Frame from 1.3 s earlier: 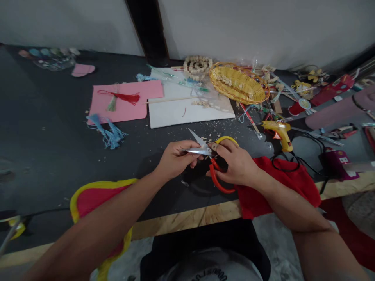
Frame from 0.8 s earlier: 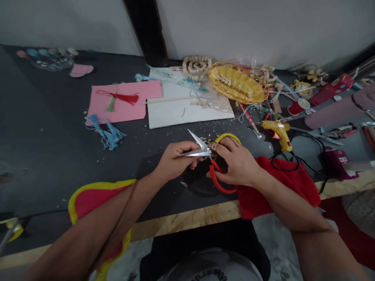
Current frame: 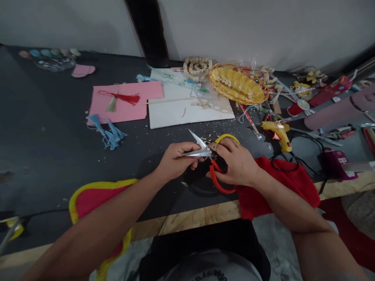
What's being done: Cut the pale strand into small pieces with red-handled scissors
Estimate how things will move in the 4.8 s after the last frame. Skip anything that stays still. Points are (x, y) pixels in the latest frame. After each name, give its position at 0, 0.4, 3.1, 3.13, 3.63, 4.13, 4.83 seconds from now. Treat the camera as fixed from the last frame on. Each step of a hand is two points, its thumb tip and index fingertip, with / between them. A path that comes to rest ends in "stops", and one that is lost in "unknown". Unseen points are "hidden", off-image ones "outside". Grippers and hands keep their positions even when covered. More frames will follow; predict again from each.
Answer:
red and yellow handled scissors: (213, 154) (213, 154) (224, 141) (227, 139) (246, 129) (249, 132) (249, 132)
pale strand: hidden hidden (199, 141) (199, 141) (192, 136) (190, 136) (196, 139)
right hand: (208, 174)/(209, 148) (209, 173)/(208, 147) (216, 150)/(219, 129) (218, 147)/(223, 127) (242, 139)/(245, 126) (228, 111)/(222, 108) (214, 135)/(209, 136)

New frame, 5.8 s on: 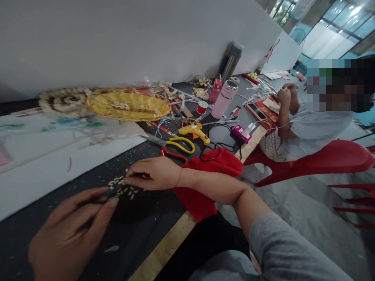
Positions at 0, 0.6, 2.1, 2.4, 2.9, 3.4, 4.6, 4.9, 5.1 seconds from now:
pale strand: hidden hidden (105, 198) (106, 197) (105, 196) (101, 195) (94, 192) (96, 191) (98, 192)
left hand: (113, 199)/(113, 203) (110, 198)/(112, 189) (107, 198)/(105, 198) (107, 199)/(105, 200) (107, 198)/(103, 199) (101, 197)/(99, 198) (95, 195)/(91, 197) (96, 195)/(94, 196) (99, 195)/(96, 196)
right hand: (123, 183)/(127, 182) (130, 179)/(131, 181) (138, 185)/(137, 184) (142, 178)/(139, 180) (136, 179)/(136, 180) (147, 173)/(144, 177) (145, 166)/(139, 173) (145, 174)/(141, 177) (141, 179)/(140, 179)

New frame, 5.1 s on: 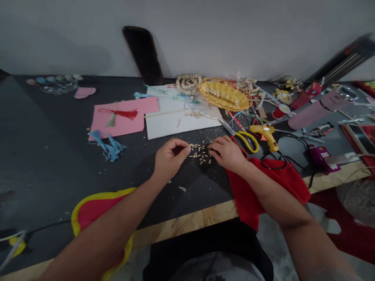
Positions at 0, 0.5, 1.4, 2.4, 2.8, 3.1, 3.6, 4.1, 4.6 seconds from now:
pale strand: (190, 146) (184, 141) (199, 151) (200, 157) (200, 160) stops
left hand: (190, 148)/(188, 148) (186, 143)/(183, 143) (199, 153)/(200, 152) (203, 159)/(202, 160) (204, 162)/(201, 167) (204, 163)/(201, 168) stops
right hand: (210, 151)/(209, 151) (198, 155)/(196, 154) (205, 152)/(204, 154) (203, 155)/(203, 156) (203, 160)/(199, 158) (202, 161)/(200, 160) (202, 160)/(200, 159) (202, 162)/(200, 160) (202, 162)/(201, 162)

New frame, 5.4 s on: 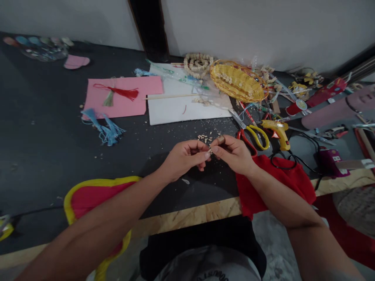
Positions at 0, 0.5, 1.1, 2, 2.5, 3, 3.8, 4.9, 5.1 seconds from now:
red and yellow handled scissors: (247, 130) (247, 130) (247, 130) (247, 130) (247, 129) (235, 127) (215, 148) stops
pale strand: (209, 151) (209, 151) (209, 150) (201, 138) (198, 136) (197, 133) (198, 137) stops
left hand: (212, 155)/(209, 154) (213, 154)/(208, 154) (213, 154)/(207, 153) (204, 141)/(201, 144) (201, 138)/(198, 142) (201, 137)/(198, 139) (201, 141)/(198, 138) (202, 143)/(198, 141) (204, 144)/(198, 142)
right hand: (212, 148)/(212, 148) (211, 148)/(211, 148) (210, 148)/(211, 148) (244, 137)/(247, 132) (245, 136)/(251, 126) (227, 150)/(232, 118) (212, 170)/(210, 136) stops

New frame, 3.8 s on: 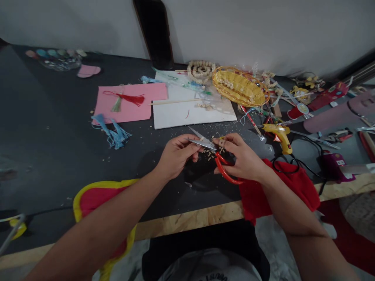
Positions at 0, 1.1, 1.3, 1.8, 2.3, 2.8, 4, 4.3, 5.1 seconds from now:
left hand: (203, 145)/(201, 142) (205, 146)/(200, 145) (206, 148)/(201, 146) (207, 148)/(201, 146) (206, 147)/(201, 144) (208, 151)/(202, 148) stops

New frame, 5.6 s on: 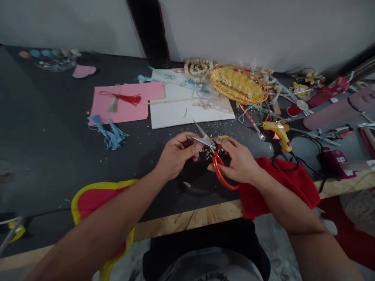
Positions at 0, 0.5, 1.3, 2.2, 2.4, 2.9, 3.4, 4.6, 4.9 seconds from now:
left hand: (205, 146)/(200, 141) (205, 149)/(200, 147) (205, 150)/(201, 148) (205, 150)/(201, 147) (205, 152)/(203, 149) stops

